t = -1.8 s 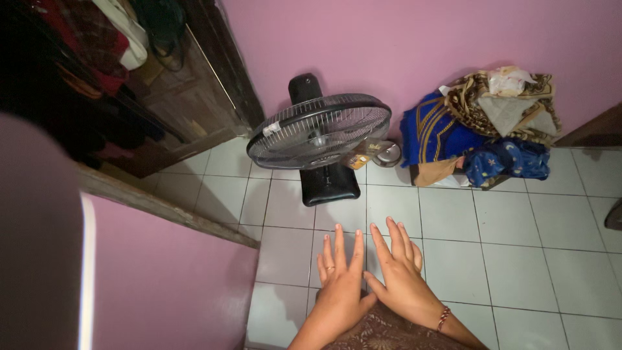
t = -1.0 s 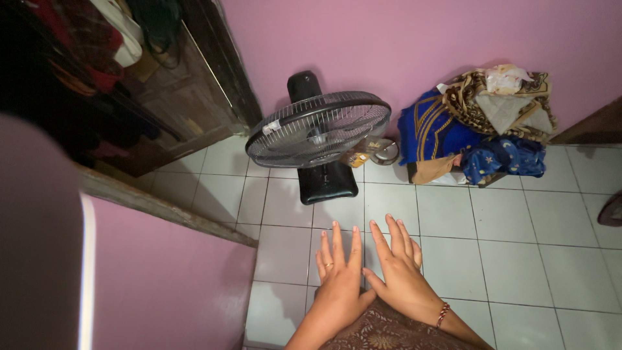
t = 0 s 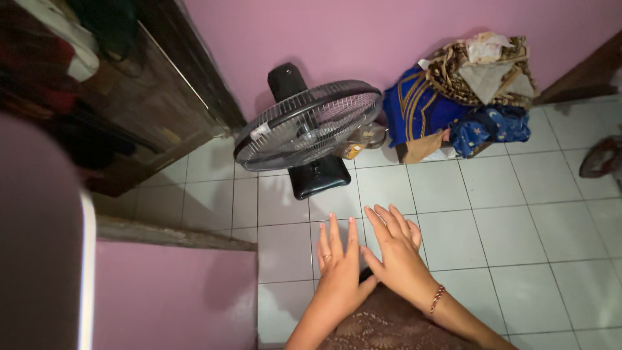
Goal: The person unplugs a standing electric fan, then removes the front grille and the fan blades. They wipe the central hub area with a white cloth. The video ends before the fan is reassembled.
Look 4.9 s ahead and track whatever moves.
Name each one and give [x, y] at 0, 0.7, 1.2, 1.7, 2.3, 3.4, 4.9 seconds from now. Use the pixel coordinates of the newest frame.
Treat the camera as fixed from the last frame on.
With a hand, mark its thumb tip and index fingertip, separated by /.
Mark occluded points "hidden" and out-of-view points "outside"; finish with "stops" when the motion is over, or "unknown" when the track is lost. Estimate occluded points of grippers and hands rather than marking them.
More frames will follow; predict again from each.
small brown item in clear plastic packet: [356, 147] [384, 156] [393, 157] [425, 165] [416, 156] hidden hidden
left hand: [376, 279]/[349, 221] [427, 231]/[393, 181] [438, 217]/[398, 174] [443, 212]/[408, 165] [462, 188]/[430, 147] [411, 193]/[381, 160] outside
right hand: [364, 251]/[368, 211] [398, 147]/[400, 142] [399, 143]/[401, 143] [432, 150]/[434, 149] [423, 154]/[425, 155] [410, 146]/[417, 114] [217, 1]/outside

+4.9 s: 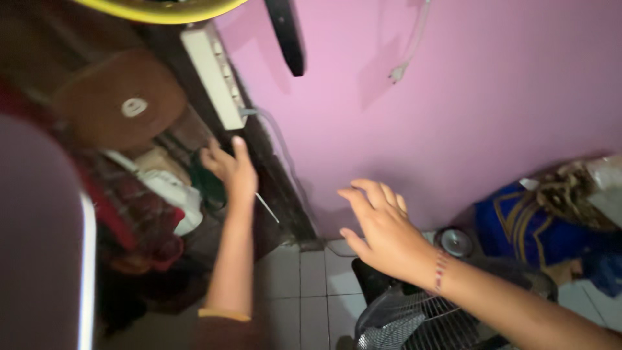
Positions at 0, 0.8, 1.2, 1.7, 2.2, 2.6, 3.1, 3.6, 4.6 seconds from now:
grey fan plug with cord: [249, 112] [249, 112] [249, 112] [281, 154] [279, 155] [295, 162] [324, 185] [368, 210] [386, 219]
white power strip: [215, 78] [229, 79] [244, 102] [243, 102] [244, 102] [231, 104] [222, 101] [237, 99] [250, 105]
left hand: [240, 140]/[210, 138] [232, 99]/[241, 99] [240, 131]/[265, 127] [238, 130]/[268, 125] [237, 129]/[267, 127] [225, 130]/[249, 124] [222, 135]/[242, 125] [233, 142]/[247, 125] [287, 174]/[290, 162]
right hand: [345, 233]/[343, 191] [323, 189]/[318, 154] [288, 169]/[291, 138] [279, 165]/[284, 143] [278, 167]/[284, 145] [291, 176]/[303, 153] [333, 195]/[337, 178] [377, 220]/[379, 205] [395, 232]/[395, 220]

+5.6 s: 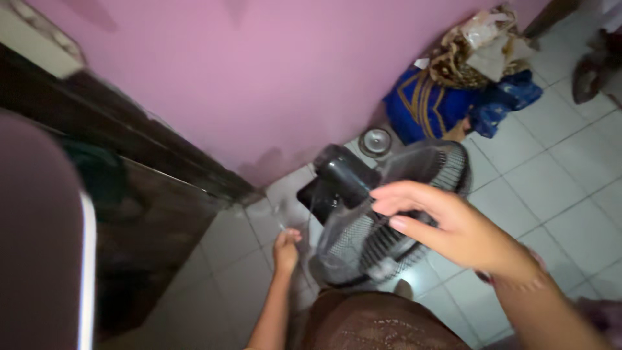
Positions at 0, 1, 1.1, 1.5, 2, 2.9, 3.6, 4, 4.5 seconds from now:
black standing electric fan: [384, 212] [384, 212] [384, 212] [384, 212] [384, 212] [384, 212] [384, 212] [384, 212] [363, 168]
grey fan plug with cord: hidden [435, 218] [435, 209] [468, 170] [444, 166] [428, 142] hidden hidden hidden
left hand: [290, 229]/[296, 231] [432, 236]/[438, 241] [439, 226]/[442, 229] [439, 219]/[429, 214] [458, 208]/[431, 203] [462, 209]/[431, 199] [450, 215]/[435, 197] [380, 207]/[351, 180] [376, 203]/[362, 163]
right hand: [394, 226]/[376, 198] [428, 249]/[421, 244] [435, 243]/[431, 238] [454, 199]/[448, 198] [438, 184]/[434, 176] [455, 205]/[446, 204] [439, 199]/[429, 187] [417, 198]/[427, 150] [398, 181]/[388, 142]

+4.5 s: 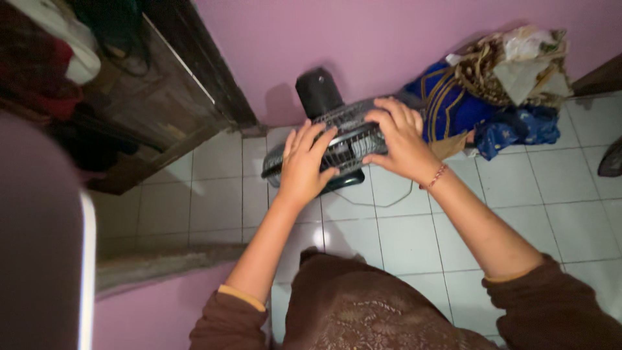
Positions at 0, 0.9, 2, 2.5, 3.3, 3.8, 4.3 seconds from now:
left hand: [336, 175]/[334, 130] [346, 175]/[338, 145] [348, 174]/[339, 144] [347, 172]/[340, 145] [356, 173]/[354, 116] [353, 175]/[363, 127] [347, 176]/[355, 129]
right hand: [366, 162]/[368, 118] [360, 170]/[375, 126] [355, 174]/[358, 136] [355, 172]/[359, 135] [357, 171]/[358, 134] [372, 165]/[384, 118] [388, 158]/[395, 118]

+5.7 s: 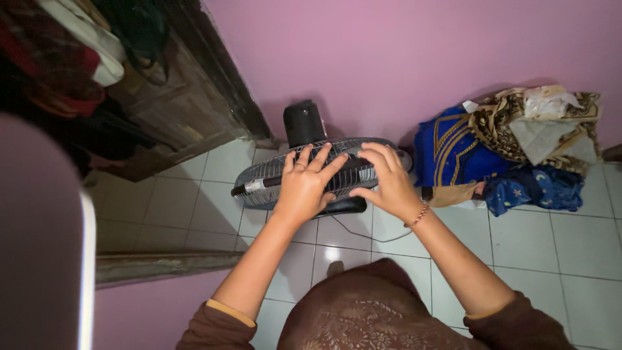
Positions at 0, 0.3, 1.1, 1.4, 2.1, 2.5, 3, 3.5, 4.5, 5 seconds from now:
black standing electric fan: [319, 173] [322, 172] [337, 177] [338, 175] [337, 174] [335, 175] [330, 176] [330, 173] [336, 178] [335, 177]
left hand: [329, 196]/[344, 155] [330, 198]/[345, 156] [370, 192]/[387, 157] [364, 193]/[387, 157] [360, 194]/[387, 156] [359, 197]/[387, 160] [376, 180]/[396, 151] [371, 182]/[393, 153] [363, 202]/[365, 170] [296, 217]/[253, 173]
right hand: [351, 193]/[361, 153] [369, 191]/[380, 149] [379, 197]/[396, 160] [379, 197]/[396, 160] [378, 196]/[392, 161] [385, 195]/[401, 153] [382, 193]/[399, 158] [380, 192]/[397, 159] [379, 196]/[397, 147] [385, 193]/[405, 149]

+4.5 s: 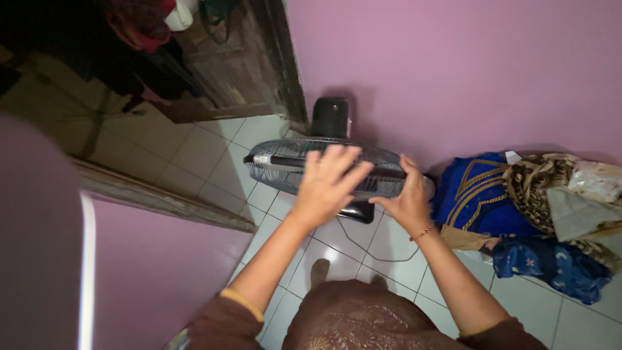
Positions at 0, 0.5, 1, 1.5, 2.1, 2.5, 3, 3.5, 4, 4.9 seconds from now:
black standing electric fan: [335, 168] [333, 166] [333, 168] [322, 169] [307, 166] [301, 158] [301, 156] stops
left hand: [349, 197]/[359, 164] [284, 189]/[260, 132] [280, 189]/[274, 137] [282, 188]/[276, 136] [283, 190]/[274, 138] [264, 180]/[261, 152] [269, 183]/[265, 159] [270, 183]/[267, 162] [268, 188]/[269, 157] [280, 189]/[280, 164]
right hand: [370, 202]/[403, 161] [376, 202]/[411, 165] [373, 206]/[412, 164] [330, 205]/[348, 152] [316, 195]/[307, 139] [322, 194]/[321, 139] [321, 196]/[322, 143] [323, 196]/[324, 146] [325, 196]/[325, 146] [307, 193]/[304, 140]

